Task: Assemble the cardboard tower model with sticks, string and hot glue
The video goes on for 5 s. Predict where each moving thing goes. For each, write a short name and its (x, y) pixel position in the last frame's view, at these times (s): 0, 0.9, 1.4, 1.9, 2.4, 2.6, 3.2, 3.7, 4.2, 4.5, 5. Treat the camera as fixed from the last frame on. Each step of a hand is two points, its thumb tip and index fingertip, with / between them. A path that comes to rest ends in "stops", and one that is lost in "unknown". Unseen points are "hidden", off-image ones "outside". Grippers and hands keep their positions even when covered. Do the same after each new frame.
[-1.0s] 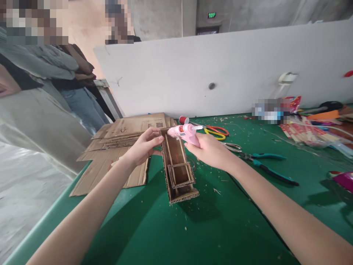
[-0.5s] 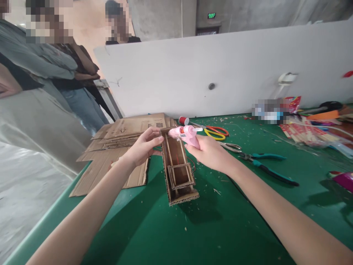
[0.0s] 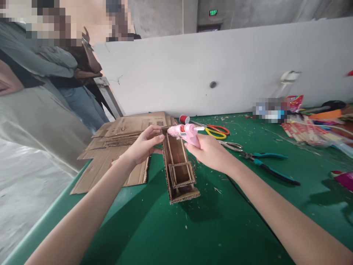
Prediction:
cardboard tower model: (179, 164) (179, 164) (179, 164) (179, 164) (179, 164) (179, 164) (180, 164) (179, 164) (178, 164) (178, 164) (173, 146)
pink hot glue gun: (186, 132) (188, 132) (190, 133) (187, 131) (189, 131) (189, 131) (186, 132) (188, 131) (191, 129) (191, 130) (209, 131)
left hand: (165, 136)/(162, 132) (165, 136)/(162, 131) (165, 136)/(162, 131) (165, 136)/(163, 131) (165, 136)/(162, 130) (165, 136)/(162, 130) (166, 136)/(163, 129) (165, 136)/(163, 129) (165, 136)/(162, 129) (165, 136)/(161, 129) (162, 130)/(159, 116)
right hand: (188, 144)/(187, 147) (188, 144)/(192, 150) (190, 145)/(197, 151) (186, 145)/(196, 152) (187, 144)/(195, 152) (188, 144)/(196, 153) (185, 145)/(192, 153) (188, 145)/(199, 154) (189, 144)/(200, 154) (189, 143)/(197, 153) (206, 139)/(206, 141)

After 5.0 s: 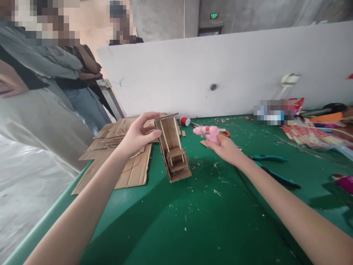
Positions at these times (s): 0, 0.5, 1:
pink hot glue gun: (209, 133) (207, 138) (218, 117)
left hand: (162, 132)/(160, 118) (168, 134)/(170, 119) (168, 129)/(175, 114)
right hand: (206, 141)/(206, 143) (204, 144)/(203, 145) (209, 123)/(210, 129)

